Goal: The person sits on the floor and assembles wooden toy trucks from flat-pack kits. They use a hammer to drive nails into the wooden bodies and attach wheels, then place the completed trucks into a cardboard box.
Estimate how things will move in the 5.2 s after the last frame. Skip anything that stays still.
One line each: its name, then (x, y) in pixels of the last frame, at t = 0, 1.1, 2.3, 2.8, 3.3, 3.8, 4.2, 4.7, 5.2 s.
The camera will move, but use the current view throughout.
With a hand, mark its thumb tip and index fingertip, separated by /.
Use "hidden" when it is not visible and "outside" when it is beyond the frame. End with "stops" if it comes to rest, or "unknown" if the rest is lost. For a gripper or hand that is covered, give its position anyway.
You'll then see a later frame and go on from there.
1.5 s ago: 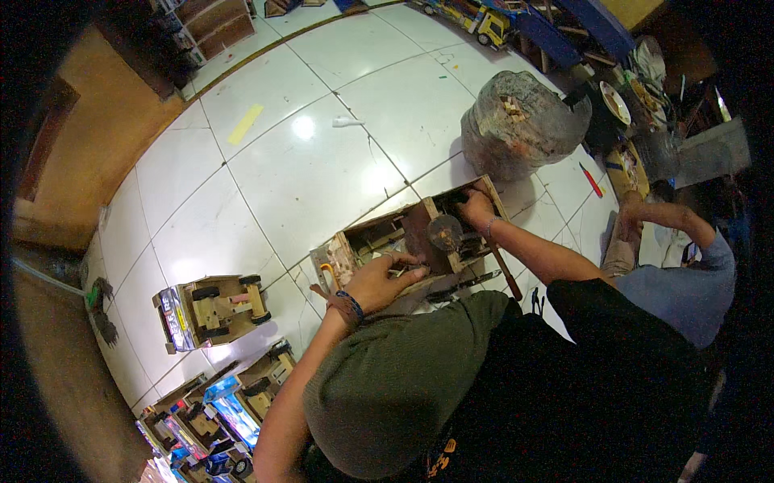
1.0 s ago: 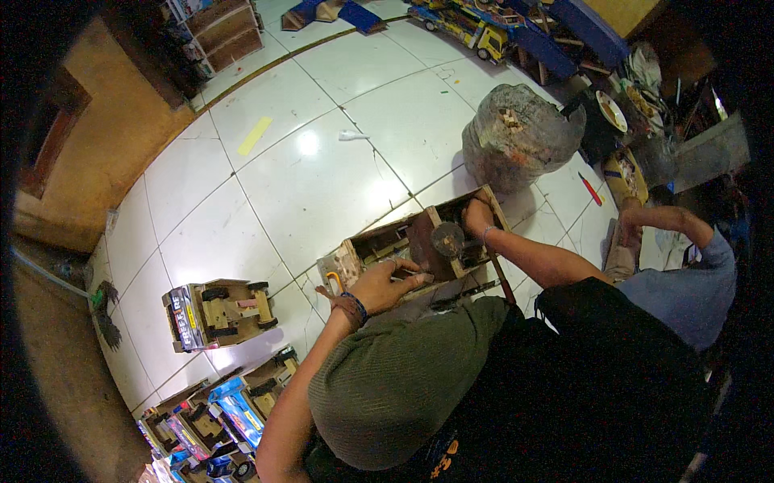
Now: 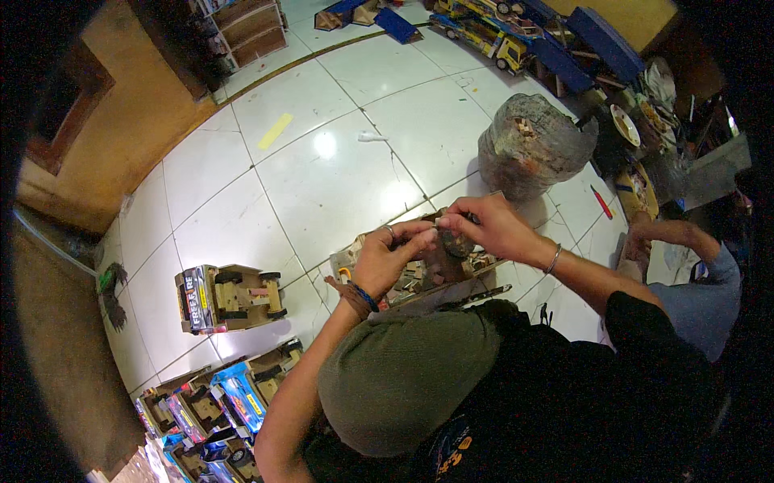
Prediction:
hammer with red-tipped wooden handle: hidden hidden hidden hidden (543, 267) (550, 266) (560, 266) (550, 262) hidden
small flat wooden piece: (435, 226) (418, 242) hidden hidden hidden hidden hidden hidden (395, 261)
left hand: (429, 237)/(431, 228) (418, 254)/(413, 243) (411, 288)/(405, 274) (416, 293)/(407, 280) (418, 297)/(407, 285) (417, 295)/(407, 283) (417, 292)/(407, 282) (413, 317)/(412, 299) (388, 275)/(388, 264)
right hand: (445, 222)/(456, 225) (473, 215)/(481, 215) (493, 242)/(483, 234) (490, 225)/(489, 210) (485, 208)/(489, 212) (490, 206)/(496, 222) (488, 207)/(494, 212) (485, 244)/(484, 241) (486, 235)/(490, 230)

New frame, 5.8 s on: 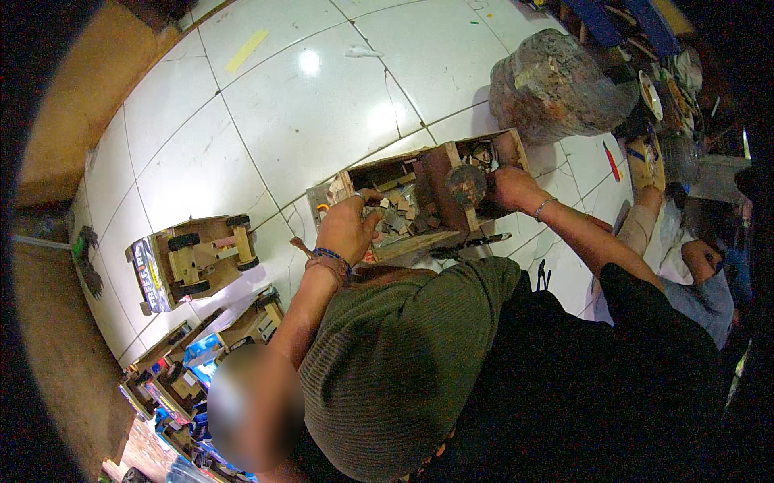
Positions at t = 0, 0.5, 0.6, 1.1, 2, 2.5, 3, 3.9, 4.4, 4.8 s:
wooden toolbox with scraps: (428, 196) (432, 192) (431, 190) (407, 161) (370, 165) (374, 167) (351, 173) stops
hammer with red-tipped wooden handle: hidden (561, 203) (572, 207) (569, 220) (532, 237) (501, 250) (499, 251) hidden hidden hidden
small flat wooden piece: hidden hidden hidden hidden hidden hidden hidden (355, 162) (332, 149) (322, 153)
left hand: (381, 214)/(379, 202) (394, 238)/(383, 211) (392, 254)/(387, 228) (321, 204)/(329, 191) (294, 169)/(302, 156) (301, 168)/(303, 161) (397, 183)/(390, 166) (363, 167)/(353, 160) (338, 146)/(326, 146) (318, 155)/(316, 154)
right hand: (490, 197)/(494, 185) (486, 196)/(486, 183) (487, 194)/(486, 181) (475, 210)/(474, 205) (411, 196)/(412, 185) (430, 177)/(428, 186) (433, 180)/(427, 189) (381, 184)/(390, 170) (364, 167)/(378, 155) (399, 159)/(395, 153)

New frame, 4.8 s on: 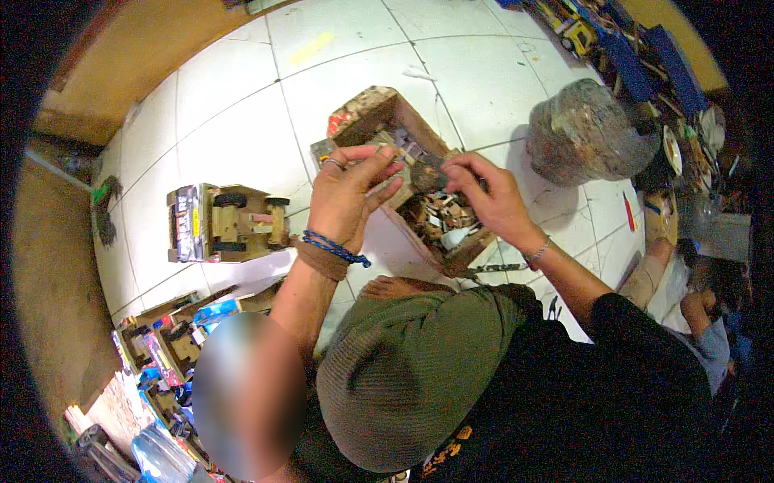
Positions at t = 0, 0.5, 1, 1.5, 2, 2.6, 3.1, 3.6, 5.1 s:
white-handled pliers: (493, 269) (493, 269) (483, 277) (498, 207) (201, 327) (229, 340) (235, 342) (240, 333) (246, 320)
small flat wooden piece: (385, 150) (371, 157) (349, 138) (220, 207) (152, 406) (181, 410) (188, 412) (192, 420) (190, 418)
left hand: (382, 151)/(378, 150) (383, 156)/(367, 145) (371, 141)/(355, 120) (205, 221)/(216, 184) (149, 425)/(139, 390) (177, 421)/(173, 393) (187, 422)/(182, 396) (199, 425)/(179, 405) (200, 423)/(181, 408)
right hand: (449, 170)/(445, 165) (461, 242)/(471, 234) (495, 288)/(489, 270) (500, 246)/(488, 218) (230, 297)/(154, 328) (252, 313)/(185, 344) (257, 316)/(192, 343) (258, 311)/(205, 331) (261, 305)/(215, 315)

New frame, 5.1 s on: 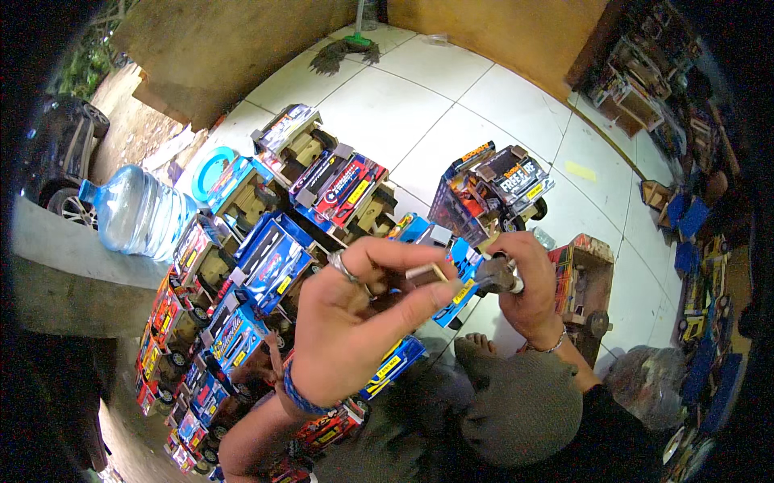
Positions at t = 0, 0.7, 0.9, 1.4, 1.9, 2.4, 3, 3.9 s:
white-handled pliers: (499, 277) (508, 284) (505, 287) (499, 289) (506, 286) (536, 264) (540, 319) (507, 305)
small flat wooden piece: (426, 275) (439, 250) (440, 252) (437, 253) (425, 267) (497, 218) (468, 207) (362, 165)
left hand: (443, 295)/(435, 258) (418, 269)/(420, 261) (409, 269)/(428, 252) (397, 277)/(436, 247) (431, 258)/(442, 232) (505, 207)/(503, 185) (486, 221)/(486, 200) (344, 181)/(349, 156)
right hand: (497, 279)/(491, 246) (517, 320)/(496, 310) (524, 324)/(504, 318) (518, 321)/(504, 319) (519, 315)/(517, 332) (538, 290)/(523, 315) (535, 328)/(535, 329) (521, 333)/(525, 324)

